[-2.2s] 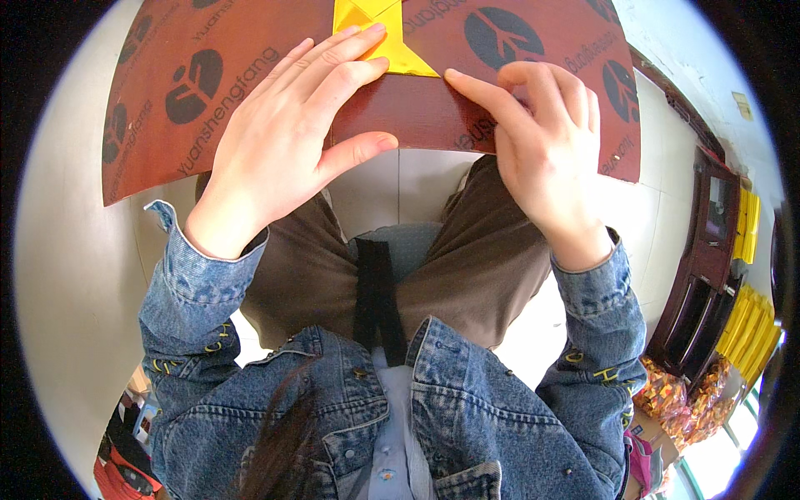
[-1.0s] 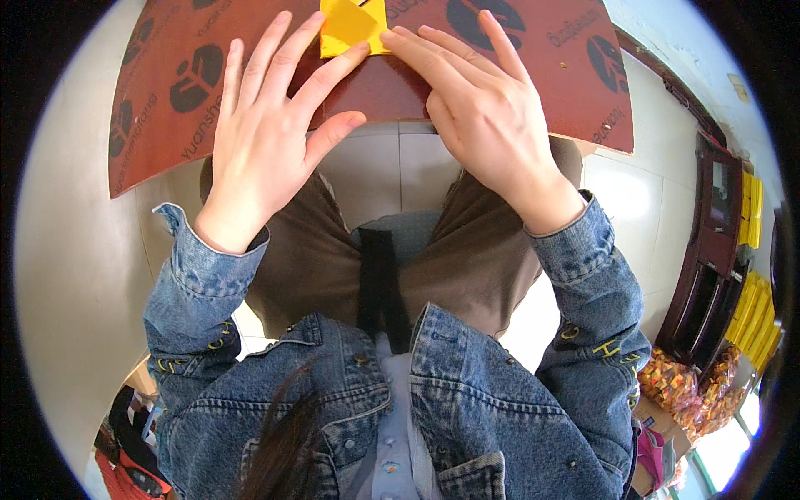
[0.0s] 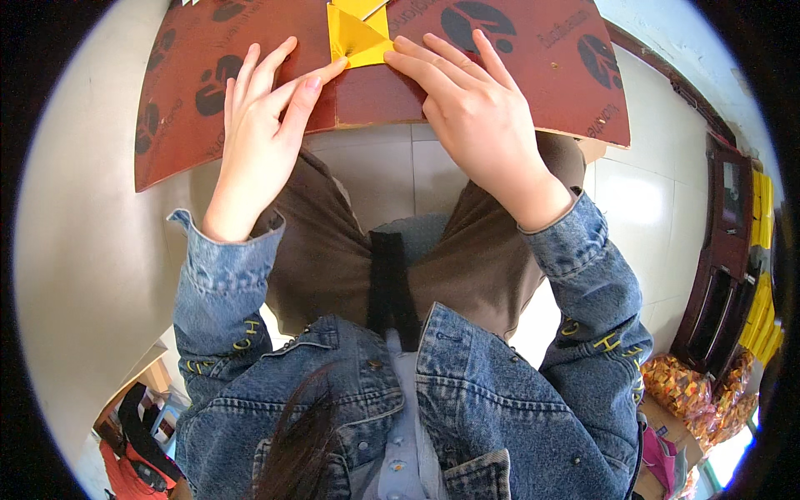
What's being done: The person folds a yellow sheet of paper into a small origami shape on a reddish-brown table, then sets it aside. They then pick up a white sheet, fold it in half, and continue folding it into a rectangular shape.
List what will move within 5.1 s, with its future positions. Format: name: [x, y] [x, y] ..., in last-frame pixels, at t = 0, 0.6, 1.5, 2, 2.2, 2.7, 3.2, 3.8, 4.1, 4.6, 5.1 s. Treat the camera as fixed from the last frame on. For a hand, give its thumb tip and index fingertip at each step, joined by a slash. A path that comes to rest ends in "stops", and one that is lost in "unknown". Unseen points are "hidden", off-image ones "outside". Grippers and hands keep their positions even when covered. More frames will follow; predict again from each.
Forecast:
gold foil origami ingot: [359, 31] [381, 18] [397, 17] [398, 20] [400, 20] [405, 28] [376, 52] [353, 56] [347, 56] [344, 56] [350, 55]
left hand: [317, 85]/[333, 65] [337, 61]/[346, 32] [358, 36]/outside [362, 46]/outside [363, 48]/[366, 2] [367, 32]/outside [327, 58]/[335, 26] [310, 67]/[314, 43] [298, 74]/[302, 50] [293, 73]/[291, 51] [293, 73]/[289, 52]
right hand: [434, 86]/[391, 54] [445, 88]/[416, 47] [463, 83]/[426, 44] [467, 84]/[432, 45] [467, 87]/[434, 49] [477, 87]/[451, 56] [468, 51]/[444, 13] [374, 61]/[356, 37] [358, 45]/[351, 46] [357, 54]/[391, 51] [347, 44]/[347, 43]

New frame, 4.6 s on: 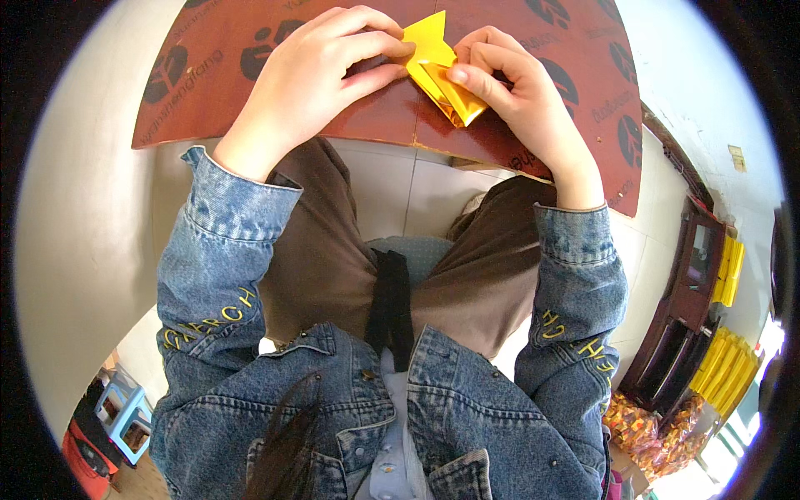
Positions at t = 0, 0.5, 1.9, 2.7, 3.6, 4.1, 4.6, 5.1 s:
gold foil origami ingot: [440, 74] [451, 77] [456, 100] [434, 73] [437, 64] [445, 64] [442, 57] [441, 52]
left hand: [392, 70]/[396, 48] [394, 70]/[396, 49] [379, 71]/[380, 55] [386, 67]/[385, 51] [393, 57]/[400, 33] [390, 58]/[400, 35] [397, 59]/[408, 28] [377, 29]/[376, 5]
right hand: [451, 76]/[474, 84] [454, 67]/[445, 63] [525, 122]/[481, 102] [453, 65]/[470, 73] [484, 11]/outside [496, 104]/[489, 79] [465, 118]/[460, 83] [462, 121]/[456, 88]

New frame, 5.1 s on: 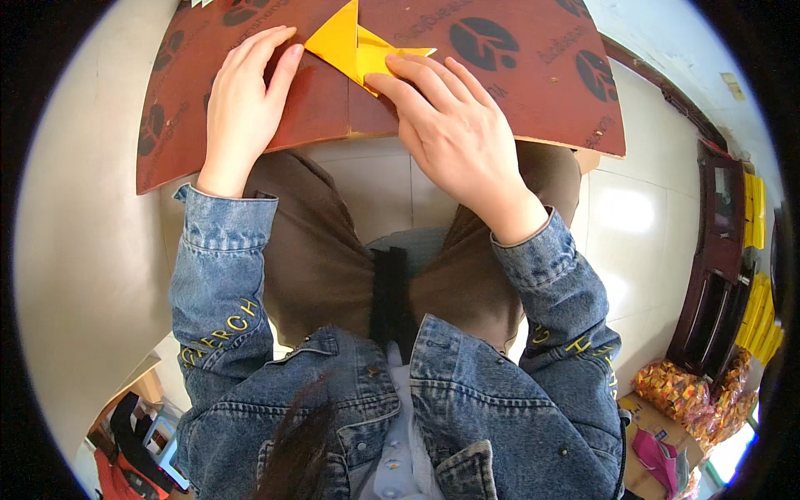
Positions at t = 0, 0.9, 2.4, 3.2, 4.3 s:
gold foil origami ingot: [356, 52] [355, 44] [397, 42] [414, 29] [424, 9]
left hand: [297, 52]/[293, 29] [323, 39]/[308, 33] [322, 34]/[318, 21] [286, 10]/[333, 26] [369, 47]/[372, 22]
right hand: [402, 113]/[382, 82] [401, 106]/[378, 62] [413, 58]/[418, 36] [434, 44]/[441, 25] [446, 20]/outside

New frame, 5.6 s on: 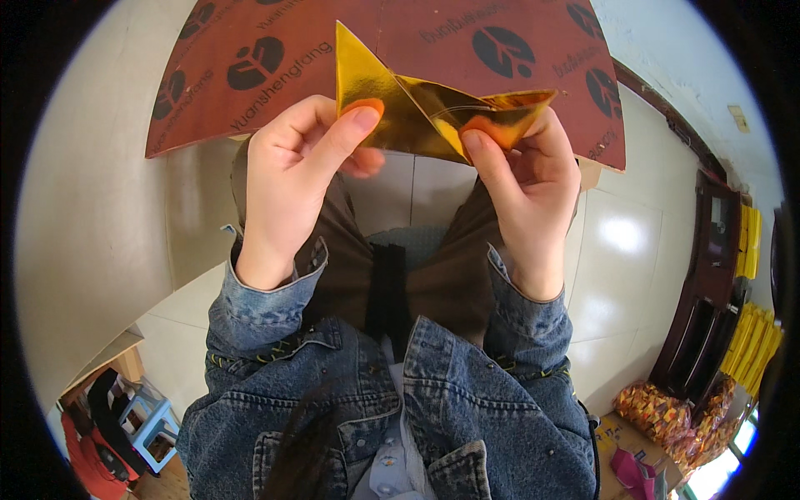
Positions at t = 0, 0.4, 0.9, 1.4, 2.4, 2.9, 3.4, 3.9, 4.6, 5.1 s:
gold foil origami ingot: [429, 114] [425, 102] [218, 89] [409, 111] outside hidden hidden hidden hidden hidden
left hand: [361, 114]/[367, 127] [315, 94]/[355, 119] [314, 94]/[278, 127] [311, 65]/[345, 82] unknown
right hand: [458, 136]/[479, 128] [511, 136]/[507, 97] [516, 117]/[484, 109] [524, 122]/[496, 110] [546, 97]/[562, 65] [542, 99]/[560, 66] [547, 100]/[561, 68] [546, 106]/[561, 73] [546, 101]/[578, 65] [518, 76]/outside

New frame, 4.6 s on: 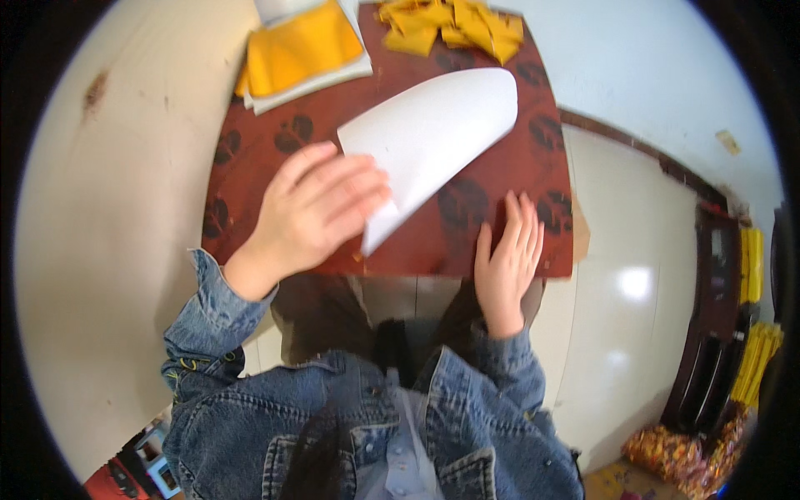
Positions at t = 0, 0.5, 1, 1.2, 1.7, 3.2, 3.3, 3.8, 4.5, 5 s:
white-backed gold foil sheet: [428, 140] [396, 160] [390, 148] [398, 167] [404, 177] [410, 230] [413, 227] [414, 220] [403, 210] [404, 211]
left hand: [350, 207]/[374, 192] [334, 210]/[342, 194] [332, 204]/[345, 181] [336, 213]/[352, 188] [340, 222]/[367, 208] [357, 235]/[355, 232] [358, 227]/[352, 225] [354, 212]/[350, 183] [347, 212]/[356, 191] [361, 228]/[360, 202]
right hand: [492, 230]/[515, 198] [465, 222]/[498, 158] [437, 195]/[476, 126] [465, 189]/[459, 146] [505, 211]/[491, 183] [508, 267]/[501, 249] [508, 253]/[505, 236] [507, 219]/[522, 183] [497, 196]/[490, 183] [487, 210]/[491, 186]

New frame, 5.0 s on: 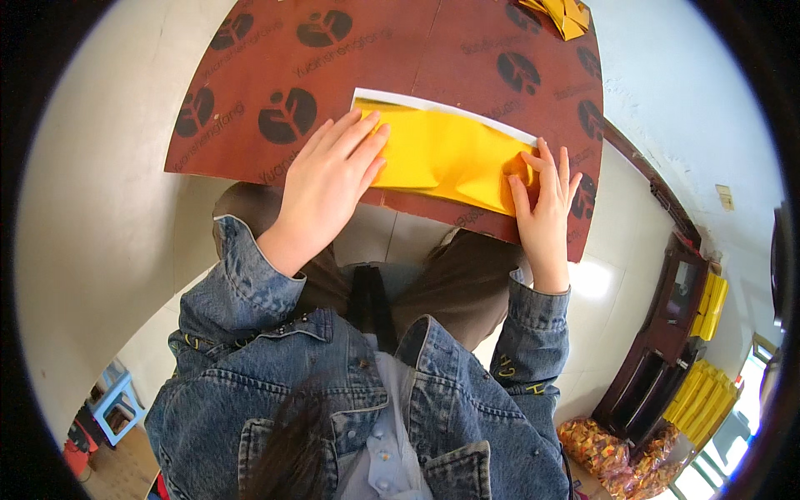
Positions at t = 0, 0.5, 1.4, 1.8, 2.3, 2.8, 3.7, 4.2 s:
white-backed gold foil sheet: [445, 150] [453, 167] [440, 167] [436, 169] [430, 170] [435, 178] [431, 175] [427, 176]
left hand: [373, 158]/[380, 126] [383, 173]/[394, 142] [372, 173]/[395, 134] [356, 180]/[383, 136] [354, 189]/[379, 141] [367, 200]/[390, 147] [356, 189]/[387, 141] [358, 196]/[378, 140]
right hand: [515, 176]/[526, 152] [526, 189]/[521, 162] [524, 192]/[518, 162] [527, 198]/[518, 164] [524, 205]/[517, 169] [528, 213]/[520, 177] [522, 208]/[528, 169] [522, 209]/[526, 169]

